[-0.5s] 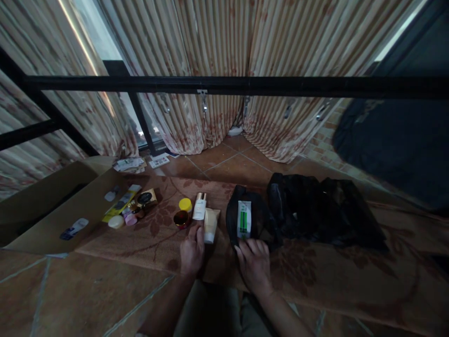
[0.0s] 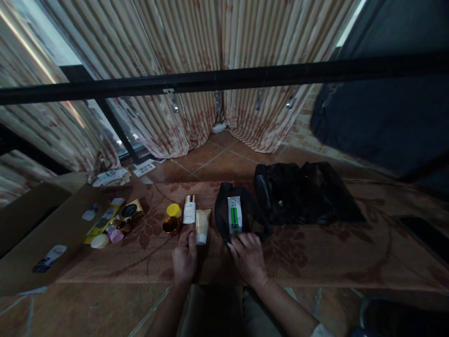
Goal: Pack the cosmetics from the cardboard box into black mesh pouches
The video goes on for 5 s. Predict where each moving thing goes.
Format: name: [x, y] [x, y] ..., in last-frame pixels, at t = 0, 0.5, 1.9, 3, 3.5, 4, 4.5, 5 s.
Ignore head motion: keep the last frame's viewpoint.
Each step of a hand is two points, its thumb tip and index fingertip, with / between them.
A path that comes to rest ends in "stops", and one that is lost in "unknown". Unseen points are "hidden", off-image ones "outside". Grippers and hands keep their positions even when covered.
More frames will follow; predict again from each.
left hand: [192, 235]/[193, 230] [194, 235]/[195, 232] [204, 238]/[197, 227] [195, 236]/[192, 228] [186, 237]/[196, 237] [193, 238]/[204, 235] stops

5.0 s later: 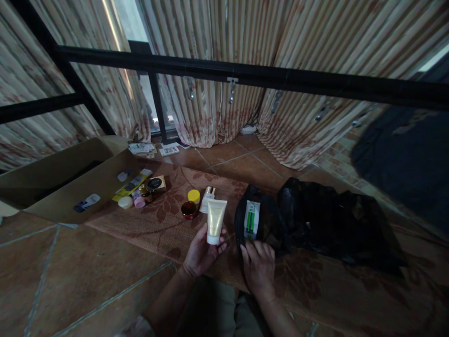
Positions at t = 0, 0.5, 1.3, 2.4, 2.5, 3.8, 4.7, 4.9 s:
left hand: [209, 226]/[221, 226] [211, 226]/[222, 226] [216, 234]/[221, 231] [217, 235]/[223, 231] [217, 234]/[223, 230] [210, 225]/[223, 227] [215, 228]/[226, 230] [216, 229]/[225, 231]

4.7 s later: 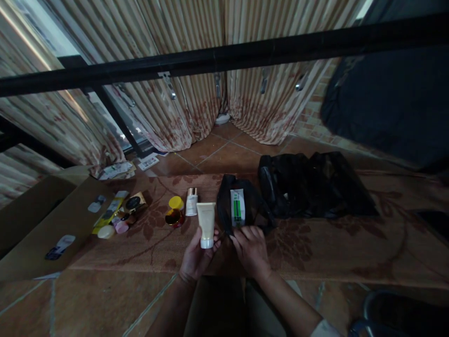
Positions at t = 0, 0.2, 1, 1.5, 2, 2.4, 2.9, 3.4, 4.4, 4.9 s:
cream cosmetic tube with white cap: [206, 224] [206, 224] [206, 222] [207, 222] [206, 221] [206, 222] [206, 222] [205, 223] [205, 225] [202, 234]
left hand: [202, 229]/[213, 227] [202, 230]/[212, 229] [203, 229]/[213, 227] [203, 228]/[215, 224] [203, 228]/[215, 223] [203, 229]/[214, 223] [203, 229]/[214, 223] [201, 228]/[213, 222] [203, 230]/[212, 225] [209, 261]/[208, 239]

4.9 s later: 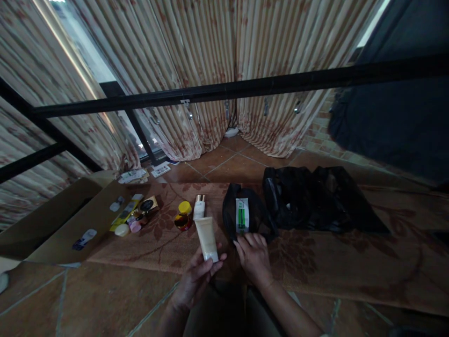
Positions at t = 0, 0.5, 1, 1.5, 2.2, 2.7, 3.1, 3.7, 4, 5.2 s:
cream cosmetic tube with white cap: [207, 239] [216, 234] [240, 225] [244, 214] stops
amber jar with gold lid: [181, 222] [181, 222] [181, 222] [181, 222] [181, 225] [186, 229] [189, 230] [193, 232] stops
left hand: [213, 262]/[213, 242] [223, 261]/[223, 243] [242, 234]/[249, 238] [248, 242]/[246, 235] [190, 227]/[172, 218] [194, 231]/[184, 222] [198, 234]/[189, 223] [200, 235]/[192, 222] stops
right hand: [237, 243]/[235, 237] [237, 244]/[235, 236] [241, 246]/[240, 249] [240, 246]/[238, 245] [237, 245]/[237, 239] stops

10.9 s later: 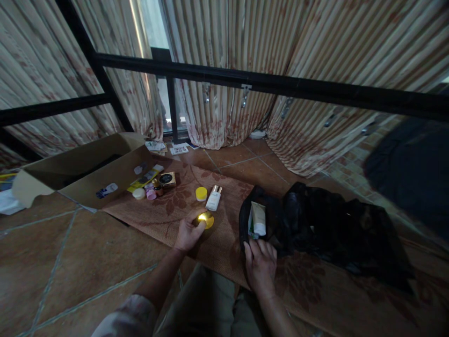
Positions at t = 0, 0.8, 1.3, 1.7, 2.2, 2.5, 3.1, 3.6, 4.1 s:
left hand: [204, 221]/[207, 211] [206, 220]/[206, 213] [201, 216]/[205, 211] [198, 216]/[205, 210] [209, 226]/[211, 209] [213, 229]/[209, 206] [208, 228]/[208, 209] [215, 231]/[211, 213] [210, 233]/[212, 211]

